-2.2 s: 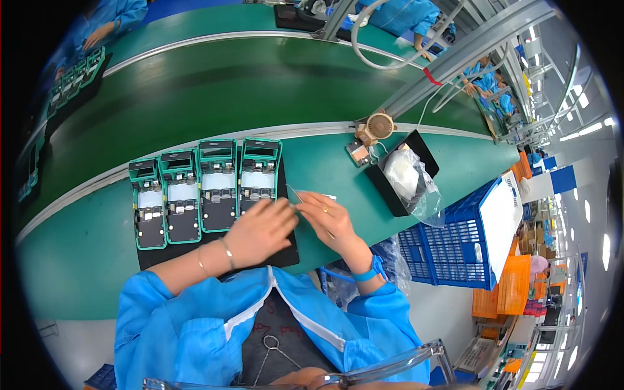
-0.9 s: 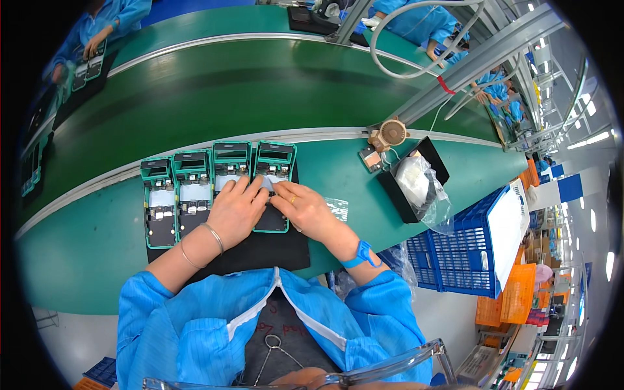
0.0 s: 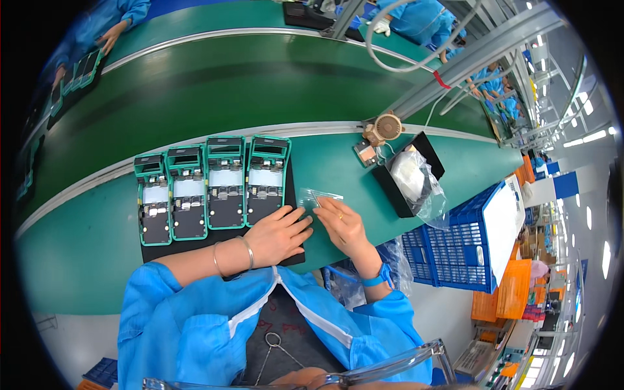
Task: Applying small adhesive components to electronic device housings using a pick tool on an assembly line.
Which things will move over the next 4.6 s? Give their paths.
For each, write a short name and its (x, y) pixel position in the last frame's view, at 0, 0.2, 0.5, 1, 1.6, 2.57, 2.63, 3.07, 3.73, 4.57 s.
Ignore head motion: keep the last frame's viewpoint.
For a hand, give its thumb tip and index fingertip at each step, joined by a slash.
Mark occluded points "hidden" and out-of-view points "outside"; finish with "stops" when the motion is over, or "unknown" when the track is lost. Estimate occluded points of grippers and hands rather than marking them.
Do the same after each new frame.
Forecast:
metal tweezers: (318, 203) (281, 193) (231, 184) (228, 180) (229, 182) (319, 208) (316, 202) (208, 194) (189, 190) (313, 193)
left hand: (299, 251)/(311, 229) (252, 215)/(254, 198) (217, 204)/(220, 187) (217, 204)/(220, 187) (217, 205)/(222, 187) (300, 253)/(312, 229) (300, 253)/(311, 231) (185, 213)/(183, 197) (186, 214)/(185, 196) (193, 215)/(193, 198)
right hand: (320, 218)/(317, 209) (287, 211)/(283, 202) (242, 204)/(234, 193) (241, 202)/(231, 191) (243, 203)/(232, 193) (322, 222)/(319, 214) (320, 217)/(318, 209) (224, 217)/(214, 207) (204, 211)/(192, 200) (312, 208)/(310, 201)

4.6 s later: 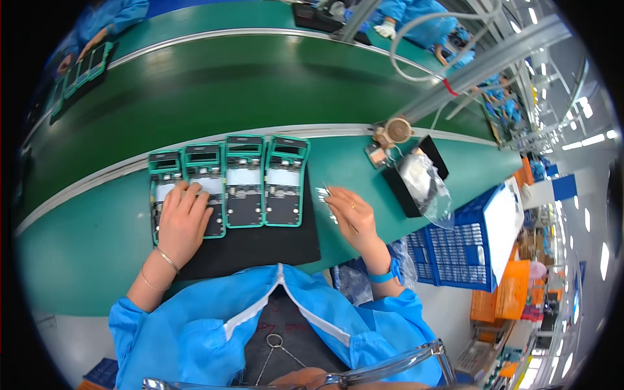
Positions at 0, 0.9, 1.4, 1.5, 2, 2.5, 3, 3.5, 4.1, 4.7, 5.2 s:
metal tweezers: (329, 193) (315, 193) (181, 197) (175, 196) (171, 195) (171, 195) (345, 205) (358, 199) (358, 201) (343, 148) (344, 149)
black tray with four green device housings: (234, 204) (234, 204) (234, 204) (234, 204) (234, 204) (234, 204) (234, 204) (234, 204) (202, 69) (169, 65) (169, 65)
left hand: (208, 214)/(209, 197) (311, 252)/(321, 233) (165, 210)/(164, 197) (165, 211)/(164, 198) (166, 213)/(165, 200) (166, 212)/(166, 197) (165, 215)/(164, 201) (228, 276)/(242, 254) (200, 106)/(203, 89) (278, 203)/(288, 191) (219, 388)/(228, 331)
right hand: (328, 208)/(326, 201) (319, 210)/(317, 201) (195, 217)/(184, 207) (186, 213)/(176, 204) (185, 215)/(174, 204) (186, 215)/(177, 204) (331, 198)/(327, 190) (361, 200)/(355, 193) (352, 197)/(348, 190) (338, 143)/(332, 138) (340, 142)/(334, 138)

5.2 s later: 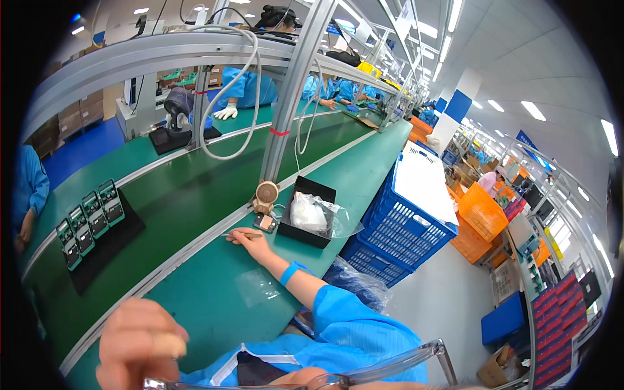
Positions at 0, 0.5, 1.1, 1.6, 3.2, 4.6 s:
metal tweezers: (241, 235) (243, 236) (215, 231) (202, 246) stops
left hand: (169, 389)/(146, 335) outside (196, 244)/(205, 248) (190, 243)/(199, 252) (192, 246)/(201, 248) (192, 247)/(201, 248)
right hand: (234, 232)/(229, 232) (236, 232)/(231, 232) (213, 225)/(207, 226) (202, 241)/(196, 240) stops

